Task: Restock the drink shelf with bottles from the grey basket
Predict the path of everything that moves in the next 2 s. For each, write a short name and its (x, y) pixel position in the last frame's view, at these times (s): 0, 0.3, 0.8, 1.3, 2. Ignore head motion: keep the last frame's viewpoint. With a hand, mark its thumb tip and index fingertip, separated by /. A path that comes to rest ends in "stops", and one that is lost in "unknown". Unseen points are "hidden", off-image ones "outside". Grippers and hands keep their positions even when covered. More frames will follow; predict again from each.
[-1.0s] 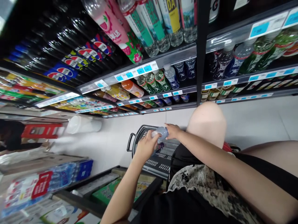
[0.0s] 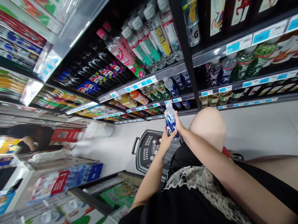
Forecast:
left hand: (174, 130)/(169, 124) (176, 129)/(169, 122) (170, 127)/(171, 125) (170, 127)/(171, 124) (167, 128)/(168, 125)
right hand: (168, 114)/(165, 121) (177, 108)/(166, 114) (173, 110)/(164, 117) (173, 110)/(163, 117) (165, 127)/(169, 119)

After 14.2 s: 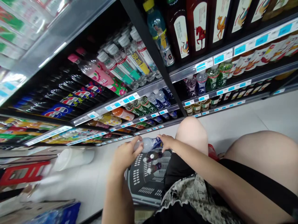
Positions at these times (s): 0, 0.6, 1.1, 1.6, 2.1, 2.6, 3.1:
clear bottle with blue label: (150, 144) (163, 124) (163, 124) (160, 126) (160, 127) (165, 124) (166, 114)
left hand: (141, 145)/(142, 142) (161, 108)/(157, 108) (155, 111)/(155, 111) (155, 114)/(151, 117) (155, 121)/(151, 121) (159, 119)/(153, 119) (161, 114)/(157, 107)
right hand: (163, 153)/(157, 138) (160, 137)/(162, 132) (164, 138)/(167, 132) (164, 139)/(167, 131) (165, 137)/(170, 126) (164, 131)/(174, 121) (168, 120)/(173, 115)

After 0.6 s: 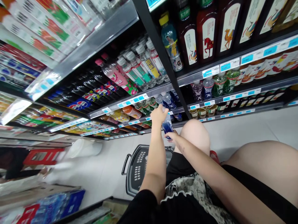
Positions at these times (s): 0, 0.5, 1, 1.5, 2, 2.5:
clear bottle with blue label: (167, 124) (166, 124) (163, 125) (164, 126) (169, 124) (170, 115)
left hand: (166, 109)/(163, 108) (161, 111)/(161, 112) (160, 114)/(156, 116) (159, 120)/(156, 120) (163, 119)/(158, 119) (166, 114)/(162, 108)
right hand: (162, 137)/(165, 132) (167, 138)/(170, 133) (167, 139)/(171, 131) (168, 137)/(174, 127) (168, 131)/(178, 122) (172, 120)/(177, 117)

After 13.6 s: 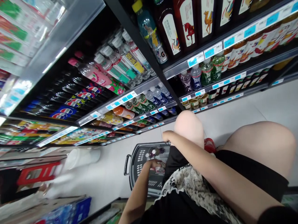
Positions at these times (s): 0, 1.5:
right hand: (165, 142)/(164, 140) (154, 136)/(157, 133)

